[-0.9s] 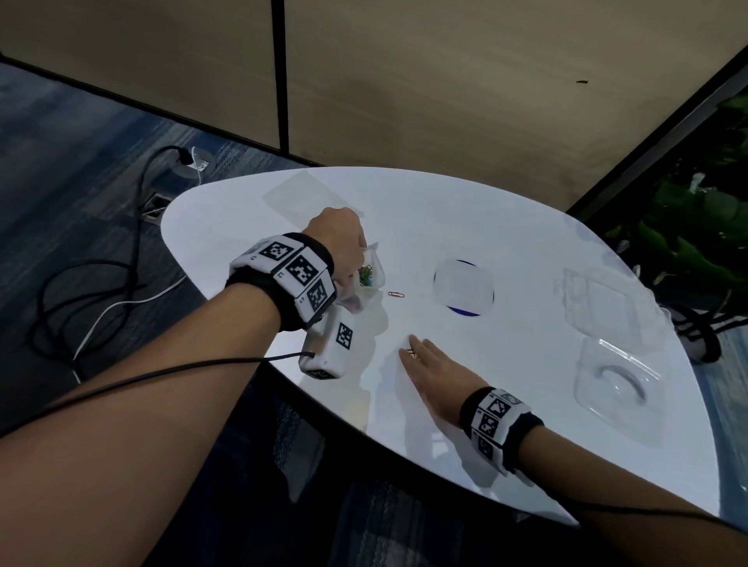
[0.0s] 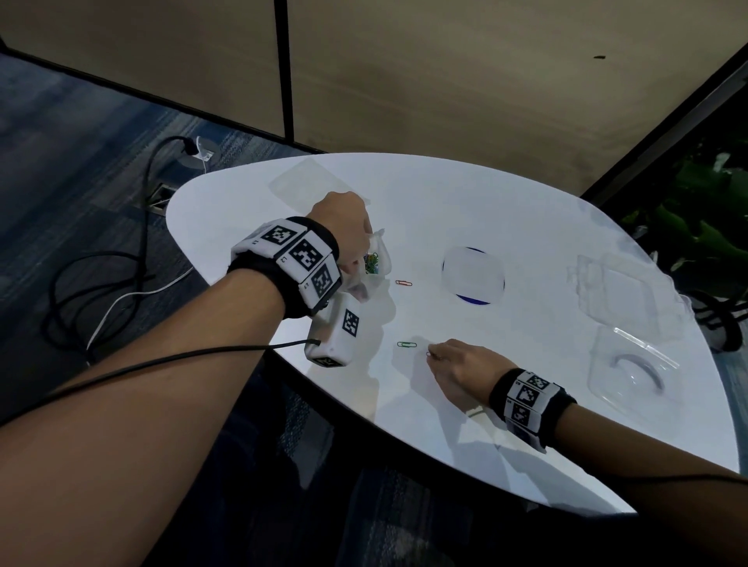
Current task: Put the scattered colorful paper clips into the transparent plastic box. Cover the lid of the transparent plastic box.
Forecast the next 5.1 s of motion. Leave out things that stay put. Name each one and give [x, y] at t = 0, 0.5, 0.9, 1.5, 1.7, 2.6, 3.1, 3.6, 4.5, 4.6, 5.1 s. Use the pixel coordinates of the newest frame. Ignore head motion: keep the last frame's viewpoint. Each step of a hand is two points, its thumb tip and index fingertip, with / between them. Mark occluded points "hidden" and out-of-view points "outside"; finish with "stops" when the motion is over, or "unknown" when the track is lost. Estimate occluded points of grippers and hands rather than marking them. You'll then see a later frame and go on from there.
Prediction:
clear bag of colorful paper clips: [370, 267] [375, 266] [377, 268] [359, 265] [365, 268] [385, 280] [434, 314] [453, 325] [491, 278] stops
green paper clip: [407, 344] [407, 344] [407, 344] [407, 344] [407, 344] [418, 275] hidden hidden hidden hidden hidden
flat translucent plastic sheet: [309, 186] [309, 186] [309, 186] [309, 186] [309, 186] [309, 186] [309, 186] [309, 186] [309, 186] [327, 201] [443, 189]
transparent plastic box: [621, 296] [621, 296] [621, 296] [621, 296] [621, 296] [621, 296] [621, 296] [621, 296] [621, 296] [624, 295] [547, 295]
left hand: [357, 240]/[369, 237] [359, 241]/[374, 239] [358, 239]/[375, 238] [343, 245]/[357, 239] [351, 246]/[362, 238] [363, 256]/[381, 253] [413, 265]/[432, 283] [476, 288]/[468, 286] [347, 252]/[350, 230] [349, 243]/[344, 225] [459, 201]/[473, 191]
right hand: [444, 366]/[444, 371] [438, 355]/[435, 350] [388, 253]/[390, 248] [411, 321]/[410, 320] [417, 354]/[413, 352] [424, 291]/[427, 287] [464, 309]/[451, 287] [467, 289]/[468, 301] [583, 324]/[592, 311] [586, 321]/[589, 307] [495, 338]/[492, 320]

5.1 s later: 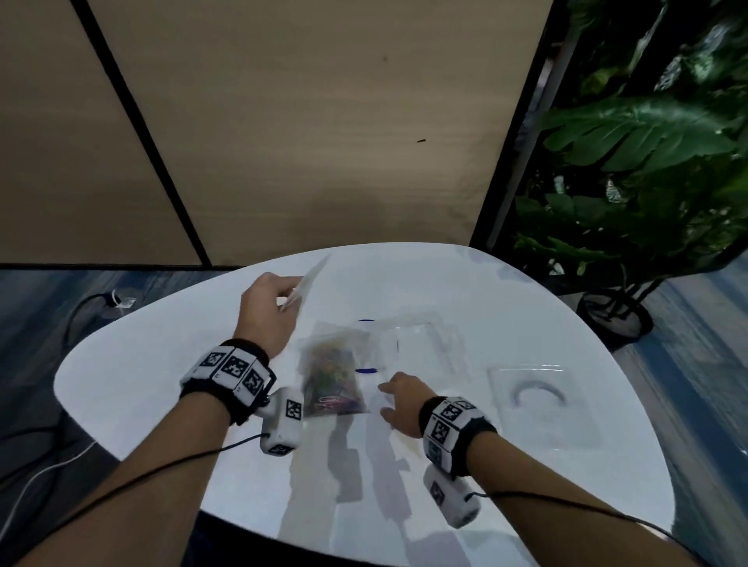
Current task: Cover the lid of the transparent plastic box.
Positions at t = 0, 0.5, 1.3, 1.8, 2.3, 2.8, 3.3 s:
flat translucent plastic sheet: [305, 283] [418, 371] hidden hidden hidden hidden hidden
transparent plastic box: [418, 348] [408, 380] [408, 380] [408, 380] [408, 380] [408, 380] [426, 386]
transparent lid with curved handle: [541, 404] [528, 397] [529, 384] [400, 353] [402, 372] [415, 382] [419, 380]
left hand: [295, 297]/[307, 285] [401, 376]/[414, 363] [365, 350]/[374, 335] [347, 358]/[347, 372] [375, 378]/[355, 358] [380, 388]/[372, 375] [380, 375]/[377, 369]
right hand: [383, 405]/[384, 386] [520, 396]/[546, 371] [543, 374]/[569, 366] [422, 336]/[430, 321] [437, 353]/[446, 350] [451, 378]/[461, 382] [457, 371]/[469, 382]

